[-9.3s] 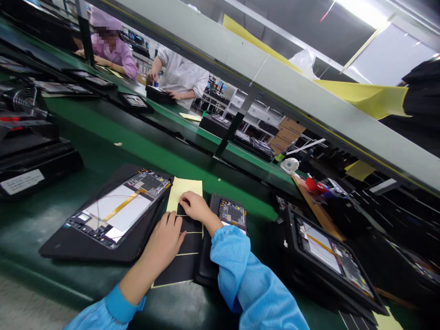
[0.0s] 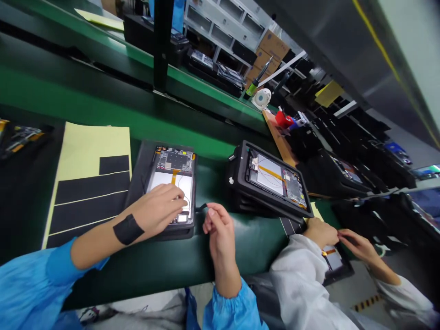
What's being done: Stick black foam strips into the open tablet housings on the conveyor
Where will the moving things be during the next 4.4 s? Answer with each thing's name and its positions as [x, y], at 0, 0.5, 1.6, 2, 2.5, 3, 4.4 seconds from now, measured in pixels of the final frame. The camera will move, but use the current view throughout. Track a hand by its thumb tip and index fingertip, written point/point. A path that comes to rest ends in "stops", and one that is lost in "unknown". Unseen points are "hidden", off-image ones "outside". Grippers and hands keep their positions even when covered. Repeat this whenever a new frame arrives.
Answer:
black foam strip: [128, 229] [169, 168] [169, 173] [168, 173] [168, 173] [167, 170] [145, 194]
left hand: [179, 205]/[184, 208] [200, 176]/[192, 180] [190, 181]/[190, 189] [192, 178]/[193, 187] [191, 174]/[191, 183] [191, 172]/[192, 181] [190, 187]/[197, 185]
right hand: [209, 209]/[207, 206] [193, 209]/[206, 191] [191, 218]/[194, 200] [209, 188]/[208, 185] [199, 189]/[199, 188] [191, 185]/[195, 183] [197, 198]/[198, 186]

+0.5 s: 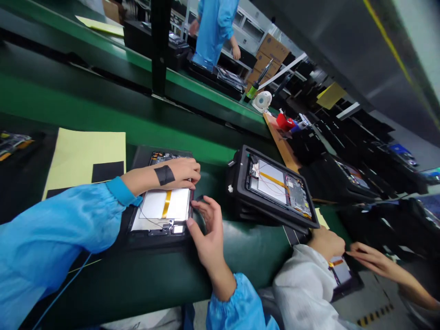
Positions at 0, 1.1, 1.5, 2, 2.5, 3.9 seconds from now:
black foam strip: [164, 175] [164, 180] [164, 180] [164, 179] [163, 176] [138, 204]
left hand: [197, 183]/[189, 186] [186, 188]/[186, 197] [189, 185]/[190, 194] [188, 181]/[188, 190] [188, 178]/[189, 188] [186, 195]/[194, 192]
right hand: [189, 219]/[203, 199] [186, 230]/[190, 210] [206, 197]/[205, 193] [195, 197]/[195, 196] [188, 192]/[192, 190] [194, 206]/[195, 193]

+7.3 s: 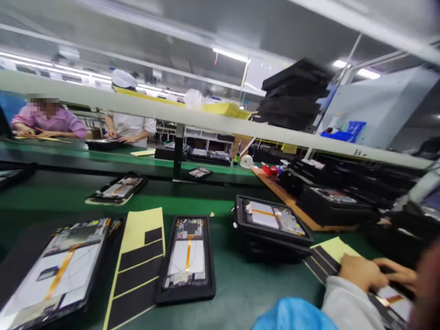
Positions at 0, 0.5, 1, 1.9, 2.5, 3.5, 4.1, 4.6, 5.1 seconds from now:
black foam strip: hidden hidden hidden [138, 324] [141, 308] outside [168, 327] [183, 304] [171, 314]

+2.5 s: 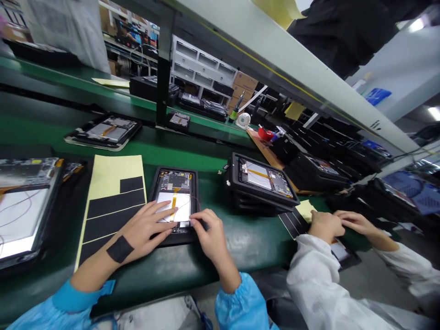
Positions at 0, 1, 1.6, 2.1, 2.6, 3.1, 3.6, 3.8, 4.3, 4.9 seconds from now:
black foam strip: [120, 249] [144, 267] [151, 262] [167, 254] [153, 257] [143, 259] [142, 267] [145, 272] [143, 271] [141, 244]
left hand: [168, 227]/[177, 226] [178, 225]/[179, 229] [176, 224]/[182, 228] unknown
right hand: [193, 220]/[187, 220] [187, 225]/[185, 223] [188, 223]/[185, 221] [165, 244]/[164, 245] [181, 230]/[187, 233] [188, 221]/[198, 221] [189, 216]/[197, 217] [187, 221]/[195, 223] [185, 216]/[196, 221] [184, 221]/[190, 223]

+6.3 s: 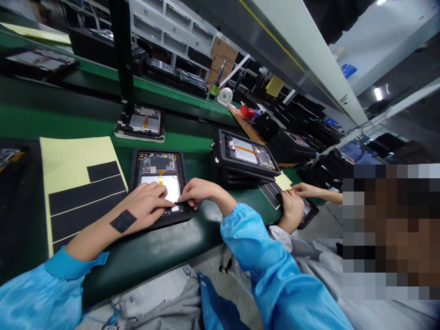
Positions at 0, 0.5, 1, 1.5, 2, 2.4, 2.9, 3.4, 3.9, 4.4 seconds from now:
black foam strip: [123, 221] [131, 216] [128, 214] [128, 215] [127, 217] [125, 217] [123, 221] [131, 221] [137, 220] [140, 210]
left hand: [163, 204]/[175, 207] [168, 203]/[178, 208] [166, 203]/[179, 207] [166, 203]/[179, 208] [166, 204]/[179, 209] [164, 204]/[175, 210] [163, 204]/[176, 210] [168, 202]/[179, 205] [173, 204]/[181, 205] [173, 203]/[181, 206]
right hand: [178, 202]/[185, 203] [183, 202]/[182, 205] [187, 195]/[184, 194] [183, 213]/[177, 206] [182, 215]/[177, 207] [181, 216]/[177, 209] [187, 202]/[180, 198] [185, 189]/[185, 181] [183, 181]/[181, 183] [179, 178]/[177, 179]

